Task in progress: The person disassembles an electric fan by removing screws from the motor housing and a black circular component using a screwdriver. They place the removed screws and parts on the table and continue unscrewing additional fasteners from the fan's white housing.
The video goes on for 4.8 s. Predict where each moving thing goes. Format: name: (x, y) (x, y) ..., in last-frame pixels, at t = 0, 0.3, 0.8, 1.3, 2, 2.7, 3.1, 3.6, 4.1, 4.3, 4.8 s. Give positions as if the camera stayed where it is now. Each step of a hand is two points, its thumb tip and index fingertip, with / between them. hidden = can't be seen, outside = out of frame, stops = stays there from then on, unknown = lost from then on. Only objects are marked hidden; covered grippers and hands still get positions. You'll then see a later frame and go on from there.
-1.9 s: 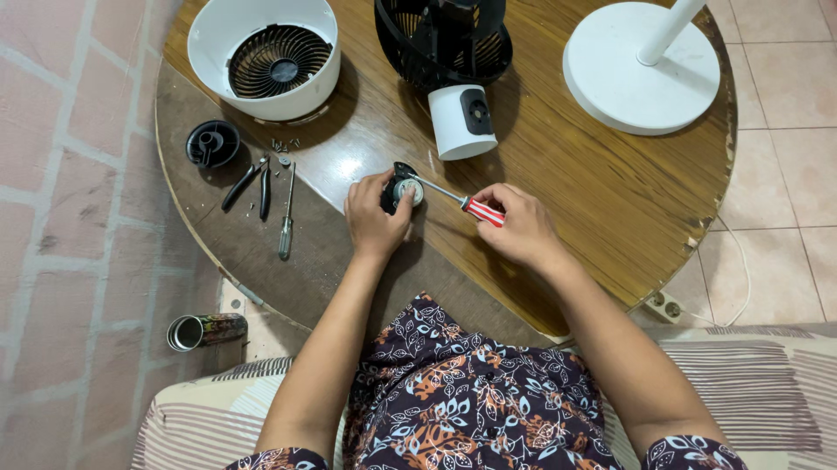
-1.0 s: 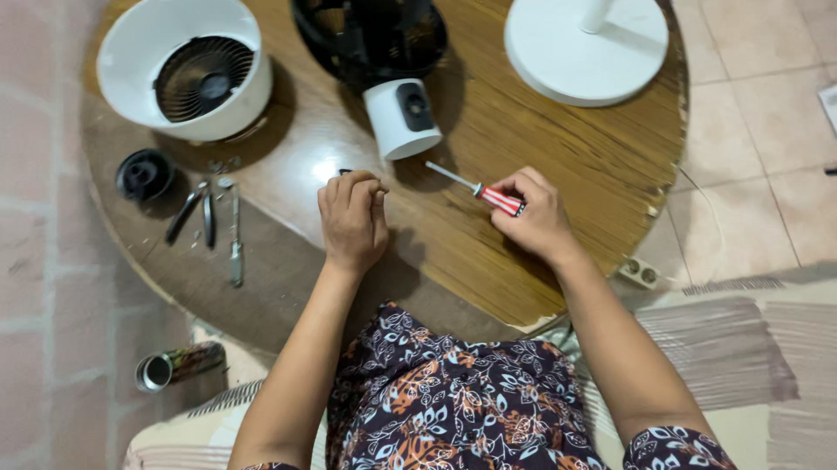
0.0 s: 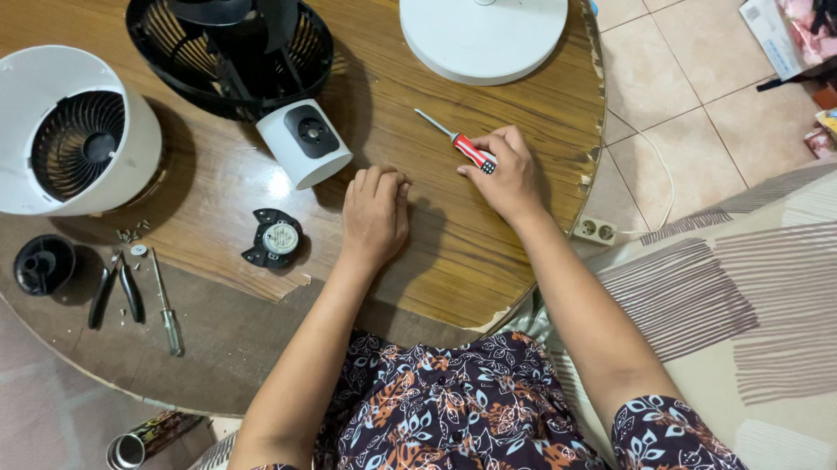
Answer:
red and white handled screwdriver: (467, 149) (463, 143) (480, 135) stops
small round silver motor: (280, 239) (280, 239) (280, 239) (280, 239) (280, 239) (290, 233) (295, 237) (321, 225) (254, 261) (200, 288) (134, 303)
black semicircular mounting plate: (268, 244) (268, 244) (268, 244) (268, 244) (268, 244) (279, 232) (282, 224) (289, 237) (278, 216) stops
left hand: (405, 184)/(403, 182) (375, 194)/(371, 188) (187, 288)/(178, 281) (113, 319)/(107, 318) (66, 346)/(57, 337) (263, 253)/(243, 237) (272, 251)/(265, 237) (266, 255)/(260, 243) (238, 291)/(203, 267) (224, 299)/(172, 277) (167, 303)/(120, 298)
right hand: (460, 172)/(475, 147) (443, 170)/(453, 146) (270, 272)/(257, 251) (201, 323)/(184, 313) (198, 317)/(192, 310) (293, 250)/(289, 206) (290, 252)/(292, 218) (318, 241)/(322, 209) (268, 276)/(258, 240) (218, 299)/(210, 264) (179, 308)/(121, 287)

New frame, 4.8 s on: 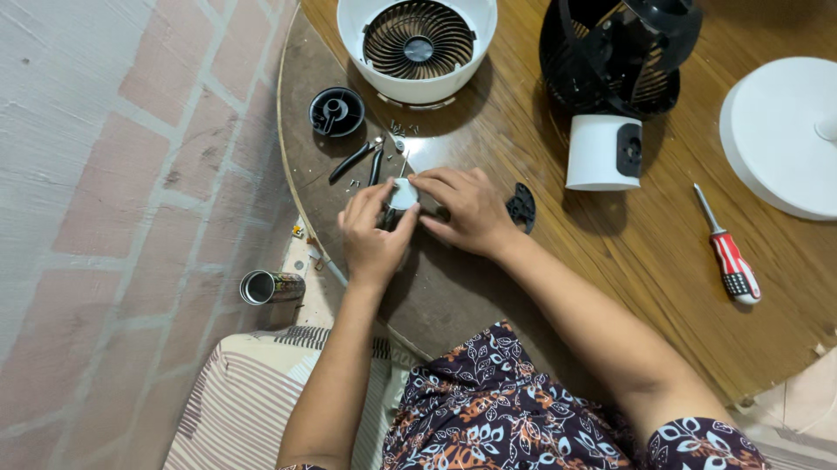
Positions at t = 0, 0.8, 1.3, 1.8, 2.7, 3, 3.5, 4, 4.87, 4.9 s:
small round silver motor: (402, 196) (308, 175) stops
black semicircular mounting plate: (522, 208) (522, 208) (514, 219) (502, 206) (338, 117) stops
left hand: (414, 211)/(390, 182) (329, 183)/(290, 167) (490, 228)/(473, 208) (477, 221)/(478, 206) (318, 139)/(309, 128) (322, 128)/(306, 121) (321, 128)/(299, 119) (383, 158)/(371, 145) (579, 222)/(561, 174) (580, 221)/(562, 174)
right hand: (425, 224)/(413, 180) (426, 209)/(423, 176) (543, 201)/(546, 187) (538, 197)/(524, 202) (413, 172)/(412, 159) (417, 178)/(414, 168) (415, 177)/(412, 168) (453, 199)/(453, 189) (612, 231)/(645, 202) (613, 231)/(646, 202)

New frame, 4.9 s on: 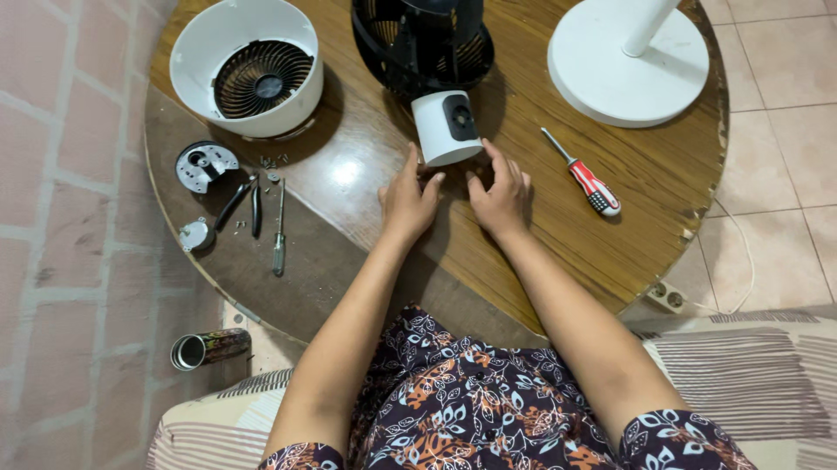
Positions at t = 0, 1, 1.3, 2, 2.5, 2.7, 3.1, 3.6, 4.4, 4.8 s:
red and white handled screwdriver: (586, 180) (566, 167) (564, 162) (441, 173) (407, 166) (396, 166) (386, 169) (390, 168) (425, 176) (454, 185)
fan head with white housing and black cage: (442, 110) (450, 115) (442, 99) (407, 85) (389, 80) (381, 80) (379, 88) (381, 85) (410, 95) (429, 111)
left hand: (440, 178)/(409, 142) (457, 162)/(445, 140) (446, 150)/(414, 111) (392, 122)/(380, 95) (370, 128)/(374, 104) (362, 131)/(372, 115) (359, 144)/(374, 135) (361, 144)/(369, 121) (385, 152)/(392, 128) (413, 135)/(440, 153)
right hand: (471, 176)/(484, 140) (566, 178)/(586, 160) (563, 171)/(579, 157) (444, 193)/(448, 153) (412, 179)/(406, 146) (399, 179)/(396, 147) (388, 181)/(385, 150) (390, 181)/(387, 150) (429, 188)/(424, 170) (449, 199)/(459, 177)

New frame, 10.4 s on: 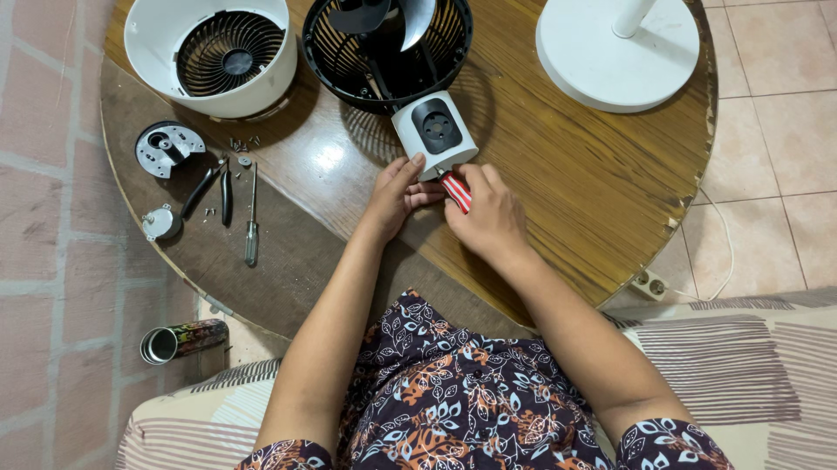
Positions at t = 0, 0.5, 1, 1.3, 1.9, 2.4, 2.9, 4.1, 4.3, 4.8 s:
red and white handled screwdriver: (455, 189) (456, 190) (457, 191) (458, 187) (472, 201) (478, 208) (411, 194) (410, 200) (429, 201) (450, 197)
fan head with white housing and black cage: (426, 119) (426, 118) (428, 120) (427, 119) (418, 116) (402, 106) (378, 85) (390, 103) (411, 107) (437, 113)
left hand: (419, 156)/(430, 160) (417, 156)/(430, 160) (419, 156)/(430, 161) (417, 156)/(430, 161) (399, 151)/(419, 154) (369, 139)/(407, 149) (332, 115)/(390, 128) (358, 142)/(400, 146) (384, 148)/(419, 160) (426, 152)/(451, 162)
right hand: (451, 203)/(462, 173) (454, 206)/(463, 168) (456, 204)/(460, 173) (456, 191)/(460, 178) (471, 210)/(474, 191) (473, 217)/(477, 197) (417, 204)/(410, 174) (413, 187)/(399, 179) (431, 188)/(418, 186) (447, 192)/(437, 199)

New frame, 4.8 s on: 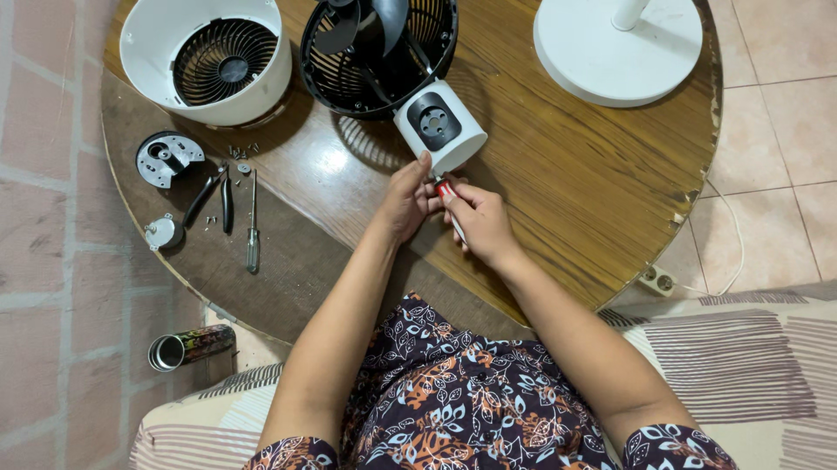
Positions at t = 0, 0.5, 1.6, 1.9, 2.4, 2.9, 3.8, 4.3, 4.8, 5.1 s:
right hand: (445, 193)/(434, 200) (466, 191)/(448, 199) (448, 205)/(464, 179) (460, 194)/(460, 175) (465, 190)/(446, 195) (445, 203)/(461, 180) (458, 205)/(461, 180) (462, 197)/(453, 196) (461, 199)/(451, 196) (457, 212)/(463, 185)

